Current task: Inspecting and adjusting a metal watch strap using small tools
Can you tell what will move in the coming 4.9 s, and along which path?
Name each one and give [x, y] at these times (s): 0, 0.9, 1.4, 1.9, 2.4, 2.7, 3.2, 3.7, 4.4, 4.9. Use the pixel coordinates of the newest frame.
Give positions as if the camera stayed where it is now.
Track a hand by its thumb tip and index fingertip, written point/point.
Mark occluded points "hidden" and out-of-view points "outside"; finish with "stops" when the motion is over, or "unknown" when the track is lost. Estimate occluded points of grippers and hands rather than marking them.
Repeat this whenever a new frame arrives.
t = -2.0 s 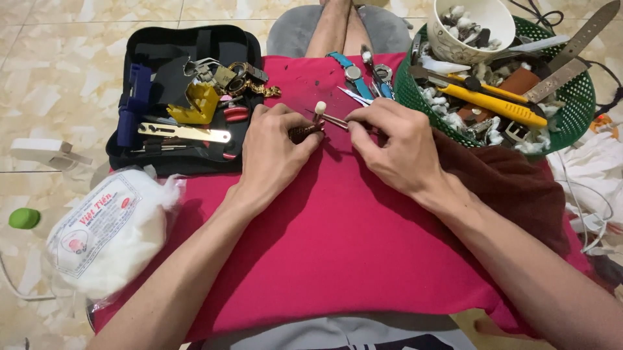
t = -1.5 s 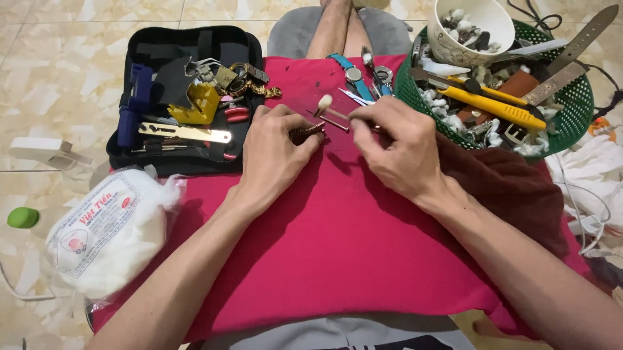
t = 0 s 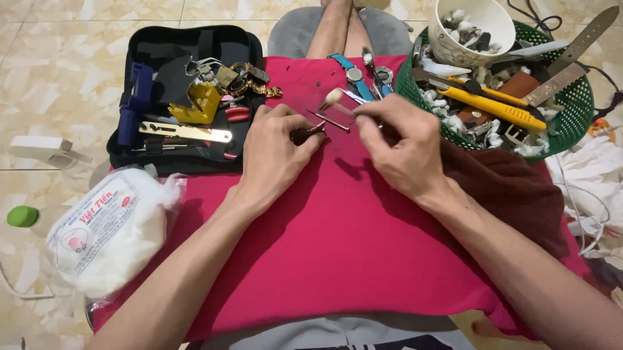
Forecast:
small watchmaker's hammer: [351, 114] [344, 127] [352, 112] [348, 114] [323, 135] [324, 156] [326, 194] [325, 179] stops
small white scissors: [358, 99] [358, 99] [358, 99] [358, 99] [358, 99] [358, 99] [358, 99] [358, 99] [352, 117] [345, 117]
left hand: [317, 136]/[314, 131] [318, 136]/[311, 131] [315, 130]/[310, 127] [315, 127]/[308, 125] [326, 131]/[310, 137] [313, 132]/[313, 127] [332, 129]/[330, 129] [341, 128]/[351, 130] [324, 124]/[337, 117] [326, 124]/[343, 112]
right hand: [361, 114]/[351, 113] [355, 127]/[347, 124] [365, 116]/[347, 108] [364, 130]/[346, 123] [333, 153]/[323, 150] [322, 164]/[319, 158] [297, 195]/[306, 173] [320, 162]/[336, 171] [328, 153]/[337, 125] [327, 158]/[334, 134]

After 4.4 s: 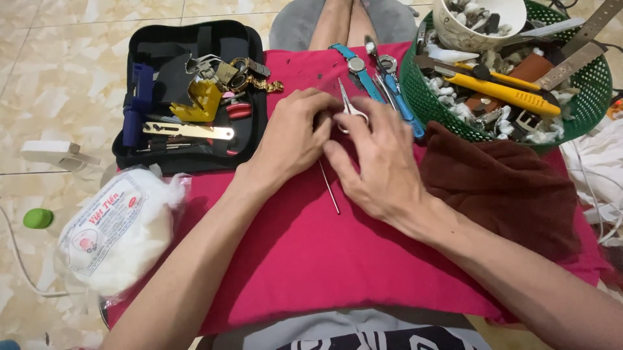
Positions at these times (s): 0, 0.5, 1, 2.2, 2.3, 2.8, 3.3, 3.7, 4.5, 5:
rose-gold metal watch strap: hidden hidden hidden hidden hidden hidden hidden [304, 141] [295, 129] [297, 118]
small white scissors: [349, 110] [343, 110] [311, 103] [329, 99] [330, 99] [322, 99] stops
blue-handled toothbrush: [395, 91] [395, 91] [378, 77] [361, 86] [357, 87] [364, 89] [365, 84] [371, 73] stops
silver tweezers: [386, 93] [386, 93] [379, 92] [355, 88] [353, 91] [359, 97] [356, 94] [371, 80] stops
left hand: [324, 118]/[337, 110] [326, 118]/[343, 105] [323, 106]/[313, 74] [332, 128]/[339, 117] [330, 126]/[336, 113] [328, 124]/[333, 117] [329, 123]/[333, 117] [324, 132]/[320, 119] [288, 117]/[294, 107] [261, 96]/[260, 95]
right hand: [328, 147]/[337, 118] [328, 152]/[334, 127] [340, 142]/[366, 98] [332, 161]/[335, 127] [332, 166]/[333, 129] [339, 157]/[343, 133] [337, 158]/[334, 135] [347, 136]/[349, 116] [319, 155]/[310, 129] [337, 133]/[329, 127]

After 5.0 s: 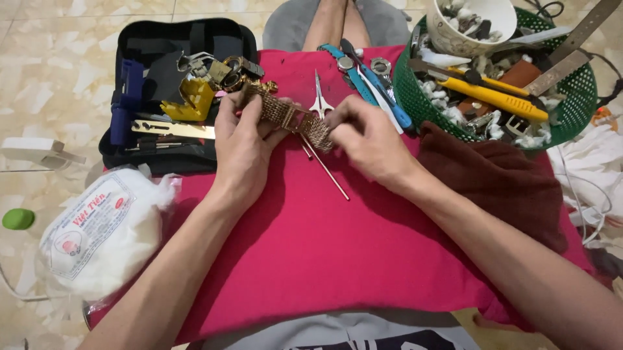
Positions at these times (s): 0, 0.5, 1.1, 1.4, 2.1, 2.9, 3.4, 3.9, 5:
rose-gold metal watch strap: [295, 119] [307, 109] [294, 145] [316, 175] [329, 187] [321, 183] [315, 205] [305, 192] [304, 183]
small watchmaker's hammer: [320, 163] [320, 163] [320, 163] [320, 163] [320, 163] [313, 156] [312, 181] [320, 178] [316, 146]
left hand: [259, 95]/[258, 95] [255, 99]/[239, 95] [244, 99]/[237, 90] [314, 129]/[315, 121] [348, 163]/[345, 155] [310, 174]/[322, 163] [312, 189]/[310, 184] [295, 144]/[316, 144] [264, 122]/[267, 111]
right hand: [334, 135]/[326, 129] [364, 96]/[369, 95] [334, 169]/[329, 159] [352, 109]/[342, 129] [358, 98]/[349, 141] [357, 101]/[351, 117] [349, 107]/[344, 123] [333, 146]/[326, 135] [328, 152]/[338, 151]

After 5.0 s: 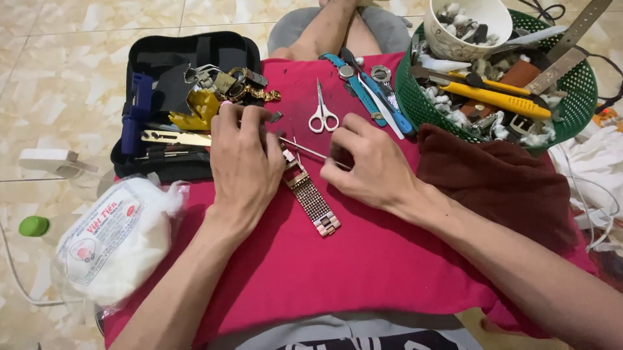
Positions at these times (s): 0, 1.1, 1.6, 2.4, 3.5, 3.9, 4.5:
small watchmaker's hammer: [315, 154] [332, 167] stops
small white scissors: [322, 110] [322, 110] [322, 110] [322, 110] [315, 120] [312, 123] hidden
watch with turquoise strap: [346, 72] [346, 72] [346, 72] [344, 73] [330, 78] stops
blue-handled toothbrush: [378, 93] [378, 93] [378, 93] [361, 90] [320, 98] [319, 114] [318, 100]
silver tweezers: [383, 108] [383, 108] [383, 108] hidden hidden [337, 119] hidden
left hand: [265, 131]/[267, 121] [230, 120]/[231, 106] [236, 131]/[238, 117] [298, 125]/[298, 118] [316, 116]/[333, 98] [295, 124]/[316, 105] [312, 125]/[332, 115]
right hand: [328, 159]/[337, 158] [297, 205]/[282, 172] [299, 200]/[287, 171] [335, 133]/[342, 116] [313, 171]/[311, 146] [348, 123]/[367, 93] [328, 135]/[337, 110]

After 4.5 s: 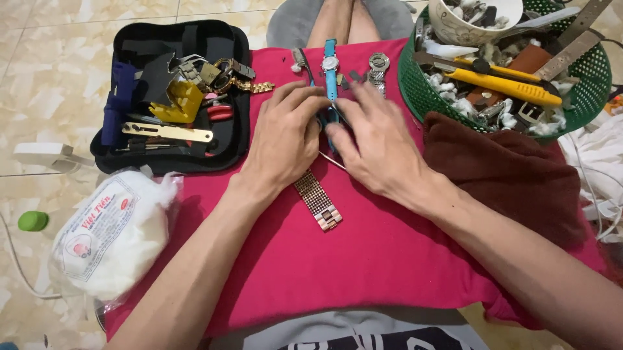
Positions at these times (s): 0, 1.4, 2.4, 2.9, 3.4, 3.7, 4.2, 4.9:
rose-gold metal watch strap: [311, 192] [311, 192] [311, 192] [311, 192] [311, 192] [311, 192] [292, 166] [296, 119]
small watchmaker's hammer: [332, 160] [332, 160] [332, 160] [332, 160] [336, 120] [342, 113] [366, 129] [366, 129]
small white scissors: hidden [330, 108] [353, 96] [365, 90] [373, 100] stops
watch with turquoise strap: [330, 64] [335, 58] [344, 61] stops
blue-handled toothbrush: [313, 87] [337, 91] [367, 62] [362, 66] stops
left hand: [311, 116]/[331, 106] [317, 118]/[330, 97] [283, 140]/[284, 109] [280, 132]/[283, 104] [259, 126]/[282, 114] [243, 130]/[270, 119] [250, 136]/[278, 116] [247, 129]/[271, 105]
right hand: [327, 126]/[337, 100] [337, 121]/[342, 84] [350, 119]/[353, 103] [377, 110]/[383, 87] [344, 129]/[347, 126] [334, 144]/[328, 129] [316, 173]/[312, 156] [357, 105]/[357, 91]

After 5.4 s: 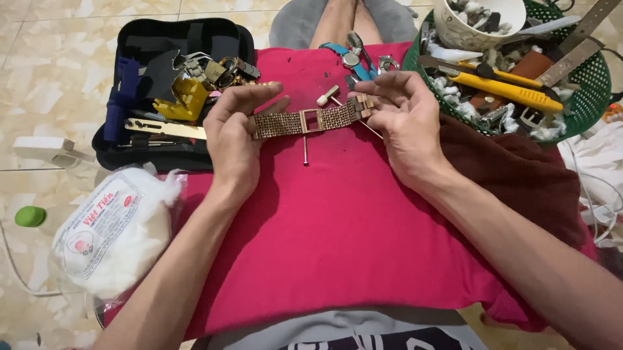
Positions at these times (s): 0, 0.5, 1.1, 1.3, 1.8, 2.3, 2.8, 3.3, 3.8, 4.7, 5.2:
rose-gold metal watch strap: [311, 121] [310, 121] [314, 123] [314, 130] [312, 123] [312, 119] [305, 124] [282, 118] [290, 118] [317, 134] [310, 125]
left hand: [250, 128]/[265, 91] [203, 94]/[236, 67] [270, 139]/[277, 78] [268, 136]/[266, 77] [282, 97]/[294, 98] [313, 128]/[312, 93] [314, 122]/[311, 97] [284, 104]/[287, 96] [290, 109]/[288, 101] [302, 129]/[313, 108] [297, 114]/[300, 100]
right hand: [373, 124]/[380, 79] [359, 125]/[364, 89] [356, 112]/[364, 92] [353, 114]/[359, 103] [376, 93]/[380, 94] [344, 113]/[336, 109] [329, 126]/[339, 100] [318, 152]/[315, 136] [330, 120]/[327, 111] [315, 152]/[313, 112] [331, 133]/[321, 110]

